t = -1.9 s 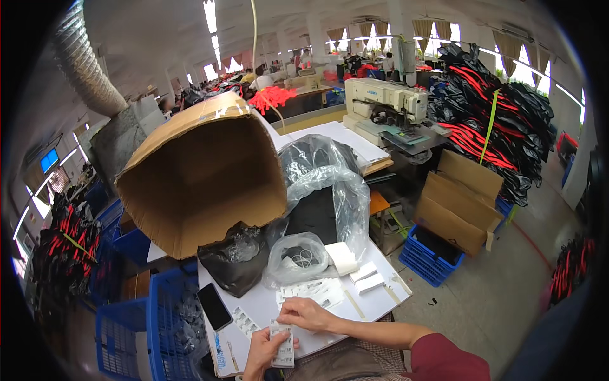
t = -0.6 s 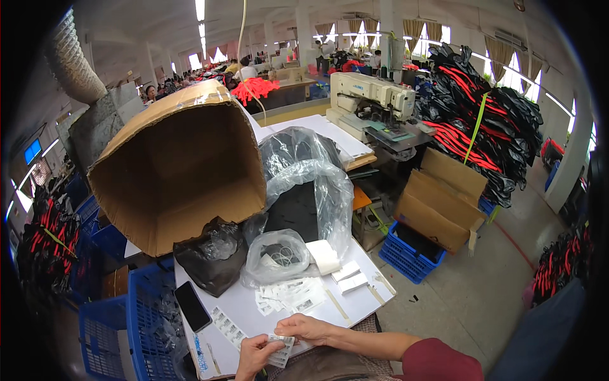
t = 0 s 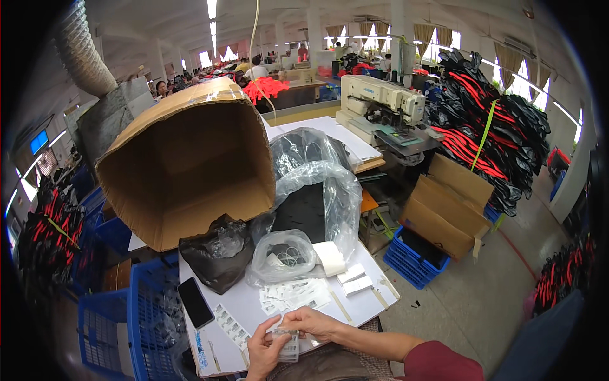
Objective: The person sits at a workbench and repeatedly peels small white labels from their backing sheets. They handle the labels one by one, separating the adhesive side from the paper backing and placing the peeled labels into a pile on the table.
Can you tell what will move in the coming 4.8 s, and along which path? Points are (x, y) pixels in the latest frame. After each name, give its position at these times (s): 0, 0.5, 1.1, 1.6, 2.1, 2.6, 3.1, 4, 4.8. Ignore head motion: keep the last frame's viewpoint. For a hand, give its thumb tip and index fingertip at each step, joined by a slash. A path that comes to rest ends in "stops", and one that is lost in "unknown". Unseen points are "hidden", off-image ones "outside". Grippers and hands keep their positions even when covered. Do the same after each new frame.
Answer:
barcode label backing strip: (286, 345) (301, 358) (279, 360) (278, 360) (286, 336) (288, 334) (269, 360) hidden (293, 335)
small white barcode label: (284, 330) (297, 346) (305, 330) (305, 330) (306, 309) (306, 306) (306, 306) (306, 306) hidden
small white barcode label: hidden hidden hidden hidden hidden (289, 320) (315, 313) (306, 330) (308, 307)
left hand: (286, 336)/(281, 326) (303, 350)/(296, 343) (292, 335)/(283, 345) (292, 333)/(284, 344) (301, 313)/(289, 323) (290, 321)/(294, 314) (272, 349)/(272, 349) (298, 331)/(286, 343) (293, 316)/(296, 315)
right hand: (281, 325)/(283, 332) (310, 339)/(310, 334) (311, 324)/(315, 324) (311, 325)/(315, 325) (313, 306)/(318, 302) (297, 327)/(298, 316) (321, 311)/(324, 311) (309, 325)/(313, 325) (299, 322)/(301, 317)

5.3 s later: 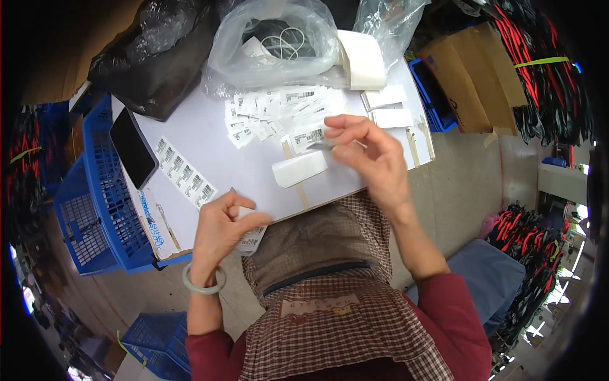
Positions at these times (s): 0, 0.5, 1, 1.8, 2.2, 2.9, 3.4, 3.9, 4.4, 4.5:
barcode label backing strip: (251, 233) (254, 215) (269, 213) (283, 202) (252, 224) (248, 161) (252, 178) (256, 195) (260, 212) (266, 213)
small white barcode label: (322, 145) (296, 173) (295, 170) (312, 134) stops
small white barcode label: hidden hidden hidden (279, 179) (310, 150) (313, 151) (310, 156) (306, 161) (303, 167) (297, 175)
left hand: (262, 212)/(255, 208) (268, 183)/(263, 195) (287, 163)/(268, 183) (280, 185)/(284, 171) (259, 211)/(254, 203) (294, 177)/(272, 187) (303, 171)/(286, 171) (301, 168)/(285, 166) (276, 180)/(262, 195) (277, 179)/(262, 194)
right hand: (329, 155)/(330, 149) (306, 167)/(313, 169) (309, 157)/(314, 157) (295, 184)/(296, 173) (331, 157)/(332, 154) (331, 167)/(327, 124) (336, 161)/(339, 111) (343, 126)/(330, 85) (314, 163)/(319, 163) (308, 168)/(313, 168)

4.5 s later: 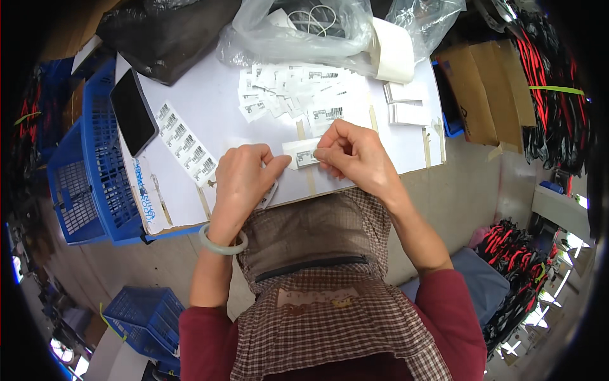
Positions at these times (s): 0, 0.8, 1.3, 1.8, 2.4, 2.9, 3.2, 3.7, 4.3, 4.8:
barcode label backing strip: (268, 194) (239, 141) (255, 157) (275, 178) (264, 216) (269, 191) (271, 192) (283, 149) (289, 183) (271, 176)
small white barcode label: (307, 157) (305, 154) (323, 118) (323, 118) (322, 118) (322, 118) (322, 118) hidden hidden hidden
small white barcode label: hidden hidden hidden (275, 164) (348, 146) (306, 156) (305, 155) (313, 117) (321, 115) (321, 115)
small white barcode label: hidden hidden hidden (280, 188) hidden hidden hidden hidden (281, 174) (306, 156)
left hand: (285, 159)/(266, 173) (293, 153)/(272, 168) (309, 122)/(287, 129) (269, 149)/(281, 139) (275, 210)/(268, 202) (280, 157)/(268, 172) (289, 153)/(272, 172) (303, 121)/(280, 137) (283, 176)/(288, 175) (275, 161)/(271, 172)
right hand: (320, 152)/(325, 152) (317, 148)/(321, 150) (334, 115)/(351, 101) (303, 140)/(306, 127) (352, 156)/(356, 153) (322, 150)/(326, 152) (320, 152)/(325, 151) (324, 112)/(337, 106) (309, 171)/(308, 164) (320, 151)/(325, 154)

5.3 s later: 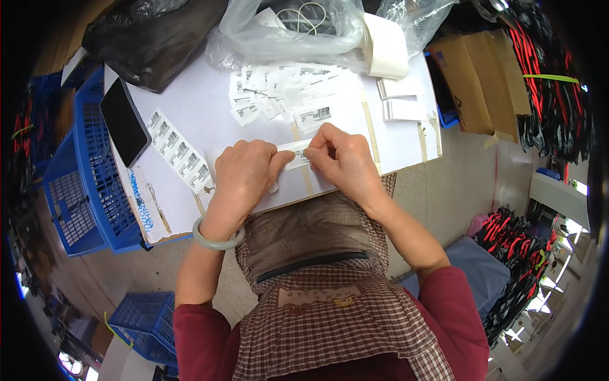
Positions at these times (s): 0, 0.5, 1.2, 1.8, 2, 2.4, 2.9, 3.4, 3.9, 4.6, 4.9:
barcode label backing strip: (272, 186) (317, 131) (393, 47) (350, 62) (357, 88) (357, 93) (377, 33) (366, 42) (385, 44) stops
barcode label backing strip: (179, 150) (179, 150) (176, 151) (206, 187) (218, 182) (230, 177) (234, 171) (256, 166) (263, 186) (291, 210) (296, 218)
small white barcode label: (300, 155) (309, 126) (318, 121) stops
small white barcode label: hidden hidden hidden hidden hidden hidden hidden hidden hidden (280, 171) (291, 187)
left hand: (287, 154)/(269, 171) (295, 124)/(273, 134) (221, 175)/(193, 158) (224, 208)/(218, 200) (226, 209)/(217, 199) (227, 204)/(221, 192) (244, 200)/(242, 187) (271, 197)/(268, 185) (292, 193)/(288, 181) (286, 183)/(291, 165) (295, 189)/(299, 186)
right hand: (311, 150)/(317, 151) (324, 113)/(345, 115) (397, 51)/(410, 35) (280, 144)/(292, 131) (388, 97)/(413, 82) (351, 102)/(363, 79) (372, 51)/(390, 29) (370, 38)/(378, 22) (398, 42)/(396, 28) (285, 194)/(294, 177) (299, 175)/(305, 170)

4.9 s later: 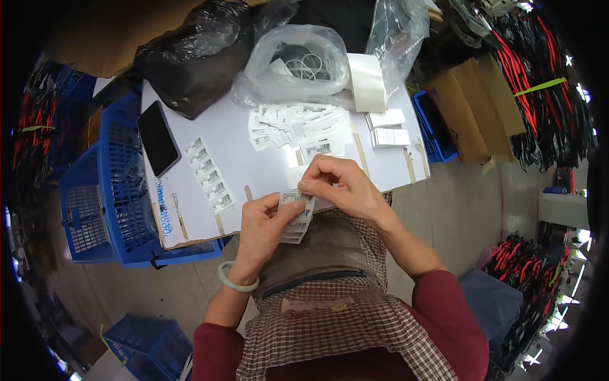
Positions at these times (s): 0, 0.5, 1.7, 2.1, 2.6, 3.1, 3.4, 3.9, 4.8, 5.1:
barcode label backing strip: (296, 217) (307, 219) (283, 232) (262, 228) (268, 207) (275, 186) (293, 195) (262, 231) (275, 199) (280, 187)
small white barcode label: (294, 198) (310, 210) (332, 168) (302, 180) (303, 180) (313, 148) (315, 145) (315, 145) (315, 145) hidden
small white barcode label: hidden hidden hidden hidden hidden hidden (294, 167) (325, 157) (302, 179) (318, 148)
left hand: (298, 203)/(301, 202) (309, 217)/(299, 215) (282, 223)/(278, 218) (284, 186)/(272, 198) (289, 182)/(272, 195) (300, 155)/(284, 165) (292, 164)/(298, 158) (266, 205)/(263, 204) (293, 177)/(274, 188) (304, 151)/(286, 160)
right hand: (301, 187)/(306, 186) (306, 197)/(313, 211) (333, 184)/(339, 178) (313, 176)/(319, 177) (313, 175)/(319, 175) (325, 143)/(337, 138) (300, 184)/(302, 164) (338, 160)/(338, 155) (313, 173)/(318, 174) (325, 145)/(338, 141)

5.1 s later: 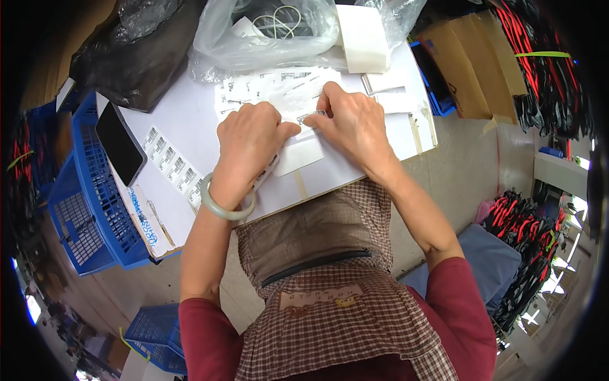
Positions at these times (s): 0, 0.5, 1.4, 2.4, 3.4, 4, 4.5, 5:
barcode label backing strip: (266, 171) (280, 197) (247, 206) (278, 176) (250, 197) (270, 168) (267, 163) (265, 158)
small white barcode label: hidden (275, 168) (291, 162) (314, 120) (314, 120) hidden hidden hidden
small white barcode label: hidden (282, 189) hidden (276, 165) (289, 162) (308, 122) (310, 124) (295, 106)
left hand: (289, 125)/(270, 138) (283, 175)/(286, 154) (266, 167)/(258, 185) (282, 141)/(287, 138) (263, 165)/(253, 179) (290, 128)/(270, 141) (290, 126)/(273, 139) (265, 124)/(272, 137)
right hand: (315, 116)/(330, 110) (298, 169)/(301, 158) (304, 155)/(308, 157) (292, 163)/(295, 146) (301, 155)/(306, 158) (316, 121)/(329, 118) (325, 119)/(348, 114) (302, 115)/(313, 111)

